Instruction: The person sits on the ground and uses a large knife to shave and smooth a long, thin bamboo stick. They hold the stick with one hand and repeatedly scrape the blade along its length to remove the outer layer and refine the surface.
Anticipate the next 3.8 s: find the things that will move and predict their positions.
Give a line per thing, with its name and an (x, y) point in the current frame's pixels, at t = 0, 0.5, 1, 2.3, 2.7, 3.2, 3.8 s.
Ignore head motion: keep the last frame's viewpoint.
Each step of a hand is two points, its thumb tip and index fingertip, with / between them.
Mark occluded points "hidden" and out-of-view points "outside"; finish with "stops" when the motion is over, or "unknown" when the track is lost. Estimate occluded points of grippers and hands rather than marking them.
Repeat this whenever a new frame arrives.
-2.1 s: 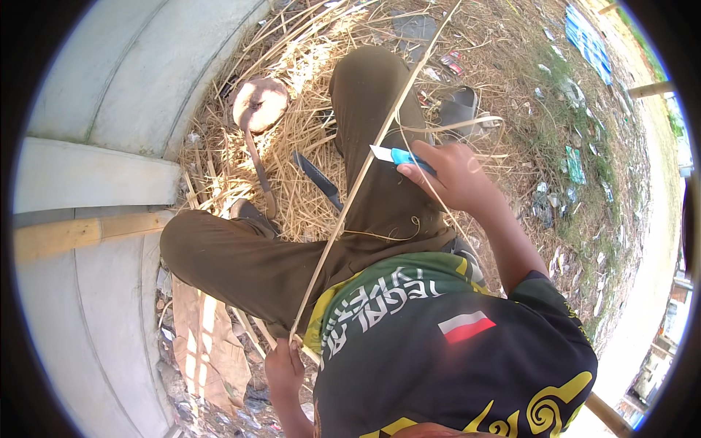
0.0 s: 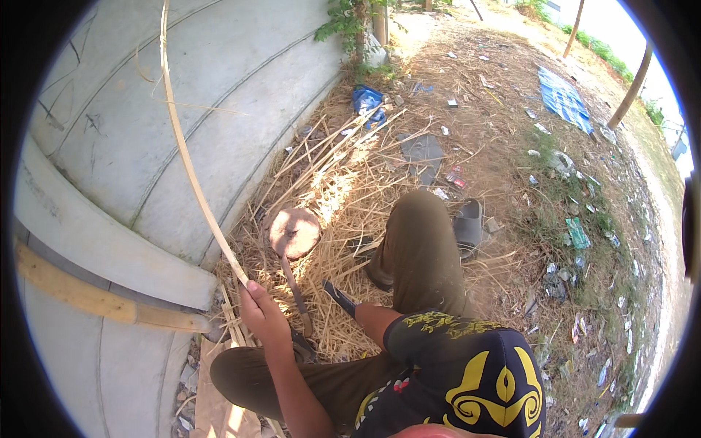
long thin bamboo strip: (181, 142) (177, 153) (201, 141) (381, 264) (366, 252) (362, 256) (354, 269)
large black knife: (341, 299) hidden hidden (439, 212) (437, 203) (422, 213) (459, 149)
left hand: (251, 284)/(265, 293) (250, 283)/(267, 293) (260, 274)/(272, 283) (304, 402)/(297, 409) (291, 400)/(285, 408) stops

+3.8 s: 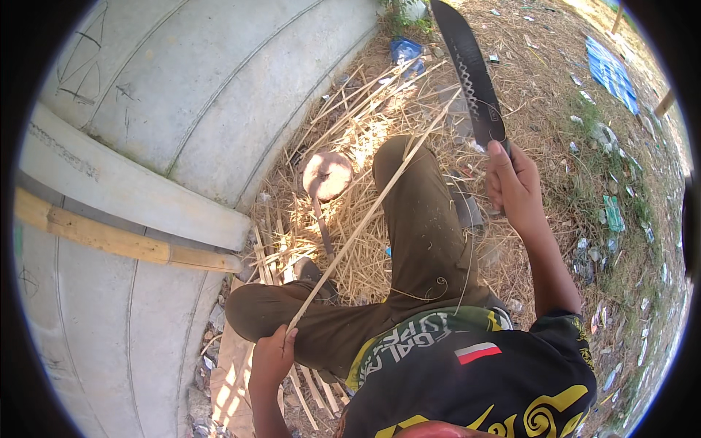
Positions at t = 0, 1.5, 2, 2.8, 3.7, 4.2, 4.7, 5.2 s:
long thin bamboo strip: (375, 207) (389, 198) (392, 196) (382, 199) (386, 192) (407, 194) (402, 194) (406, 190)
large black knife: (476, 88) (428, 172) (411, 186) (419, 146) (427, 115) (436, 100) (404, 142) (449, 106)
left hand: (295, 331)/(289, 336) (296, 330)/(288, 340) (297, 330)/(289, 338) (297, 326)/(289, 338) (302, 324)/(296, 333) (313, 325)/(304, 335) stops
right hand: (495, 145)/(492, 169) (464, 186)/(471, 208) (440, 219)/(460, 215) (445, 182)/(466, 179) (452, 155)/(475, 154) (456, 134)/(476, 133) (439, 176)/(460, 169) (467, 148)/(482, 154)

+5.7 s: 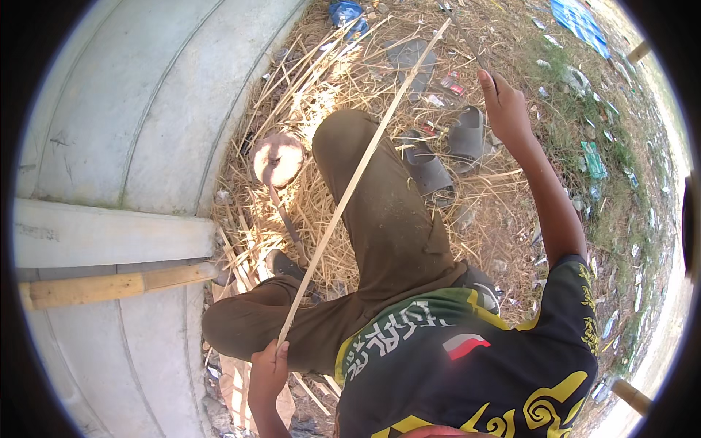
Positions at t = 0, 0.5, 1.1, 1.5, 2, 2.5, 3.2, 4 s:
long thin bamboo strip: (356, 177) (364, 181) (212, 148) (220, 121) (196, 113) (197, 74) (221, 108) (182, 146)
blue utility cutter: (349, 238) (349, 238) (349, 238) (334, 206) (319, 172) (307, 145) (220, 159) (240, 200)
large black knife: (480, 64) (497, 65) (261, 171) (309, 264) stops
left hand: (286, 342)/(282, 354) (290, 346)/(286, 359) (227, 237)/(247, 256) (254, 207)/(271, 219) (251, 212)/(266, 224) (256, 206)/(272, 204) (274, 209)/(292, 215) (242, 216)/(266, 232)
right hand: (478, 76)/(486, 93) (489, 69)/(496, 90) (290, 173)/(309, 172) (355, 243)/(362, 234) (367, 234)/(371, 230) (319, 148)/(329, 145) (233, 146)/(246, 145) (249, 168)/(251, 162)

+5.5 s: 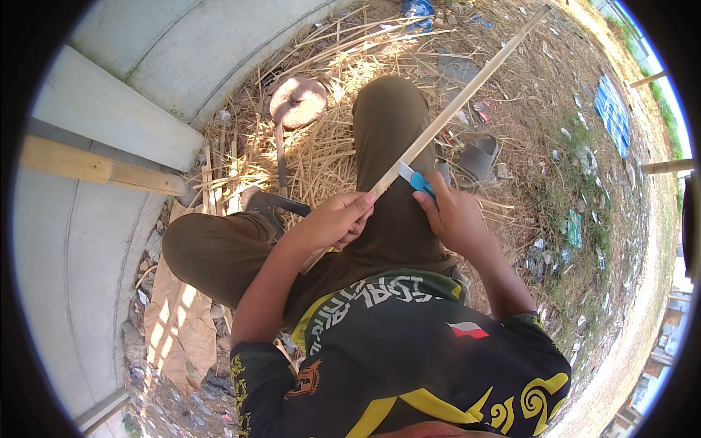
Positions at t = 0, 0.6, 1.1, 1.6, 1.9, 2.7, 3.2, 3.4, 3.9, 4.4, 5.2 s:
long thin bamboo strip: (438, 125) (424, 132) (400, 180) (374, 206) (413, 170) (428, 163) (382, 206) (367, 222) (421, 163) (404, 189) (372, 218)
blue utility cutter: (421, 184) (414, 182) (424, 176) (431, 181) (420, 183) (425, 192) (444, 170) (441, 175) (424, 186) (427, 188) (445, 177)
left hand: (371, 191)/(361, 218) (358, 217)/(349, 243) (290, 309)/(286, 330) (245, 350)/(244, 368) (334, 281)/(326, 297) (377, 232)/(365, 232) (239, 326)/(236, 324) (223, 346)/(220, 347) (327, 258)/(316, 261) (304, 303)/(295, 305) (248, 344)/(228, 350)
right hand: (419, 193)/(432, 185) (409, 195)/(428, 195) (416, 188)/(432, 192) (426, 190)/(439, 192) (417, 194)/(433, 194) (419, 197)/(437, 203) (439, 179)/(445, 191) (434, 183)/(444, 195) (419, 194)/(435, 199) (421, 195)/(436, 200) (443, 183)/(445, 195)

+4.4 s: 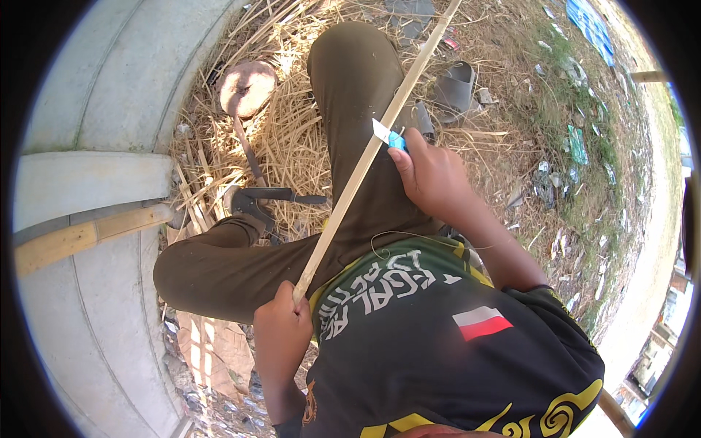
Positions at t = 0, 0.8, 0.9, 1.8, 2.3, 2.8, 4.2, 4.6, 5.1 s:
long thin bamboo strip: (372, 148) (350, 186) (362, 160) (375, 147) (346, 211) (325, 227) (146, 119) (132, 113) (220, 22)
blue utility cutter: (396, 141) (414, 123) (405, 127) (399, 141) (412, 137) (413, 140) (289, 178) (288, 151) (471, 79)
large black knife: (278, 194) (278, 194) (278, 194) (278, 194) (278, 194) (278, 194) (278, 194) (264, 166) (409, 1)
left hand: (301, 300)/(292, 305) (262, 353)/(246, 364) (291, 312)/(265, 326) (334, 250)/(312, 274) (249, 370)/(229, 387) (215, 379)/(200, 393) (162, 138)/(188, 161) (154, 150)/(179, 175) (206, 172)/(215, 189)
right hand: (391, 151)/(412, 151) (412, 132)/(421, 143) (404, 137)/(418, 145) (392, 150)/(415, 151) (403, 147)/(420, 146) (402, 147)/(423, 151) (301, 188)/(304, 183) (292, 165)/(294, 155) (433, 65)/(444, 76)

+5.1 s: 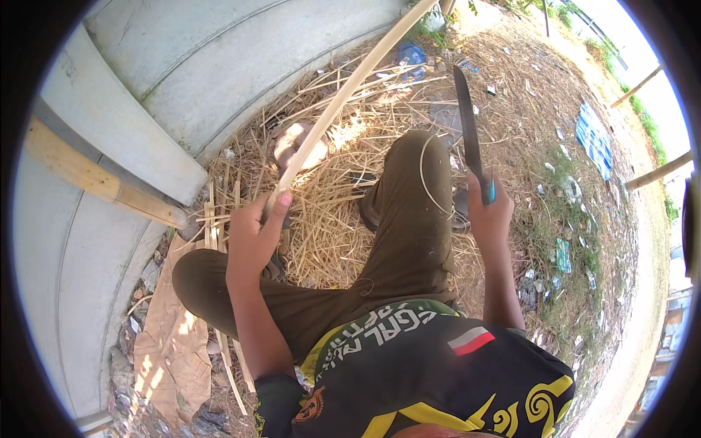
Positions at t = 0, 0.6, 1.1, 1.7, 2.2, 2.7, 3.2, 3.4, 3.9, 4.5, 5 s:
long thin bamboo strip: (348, 90) (422, 183) (397, 196) (354, 227) (347, 225) (349, 221) (355, 217) (352, 218) (358, 216) (357, 220) (359, 224)
blue utility cutter: (491, 193) (500, 247) (511, 244) (465, 260) (482, 281) (462, 263) (433, 329) (422, 300) (436, 257) (487, 223) (489, 232)
large black knife: (470, 131) (493, 177) (509, 184) (444, 195) (485, 195) (445, 202) (370, 295) (382, 243) (420, 197) (495, 176) (495, 178)
left hand: (290, 196)/(281, 215) (284, 237)/(270, 247) (252, 264)/(239, 277) (204, 330)/(194, 345) (195, 327)/(184, 343) (192, 325)/(182, 341) (194, 323)/(186, 339) (195, 323)/(187, 340) (198, 320)/(187, 337) (198, 323)/(184, 342) (202, 329)/(191, 346)
right hand: (469, 178)/(473, 187) (487, 229)/(485, 233) (500, 227)/(492, 237) (451, 249)/(453, 249) (461, 254)/(465, 252) (447, 255)/(454, 256) (413, 313)/(434, 304) (409, 290)/(432, 289) (424, 249)/(444, 257) (467, 225)/(478, 239) (472, 228)/(478, 239)

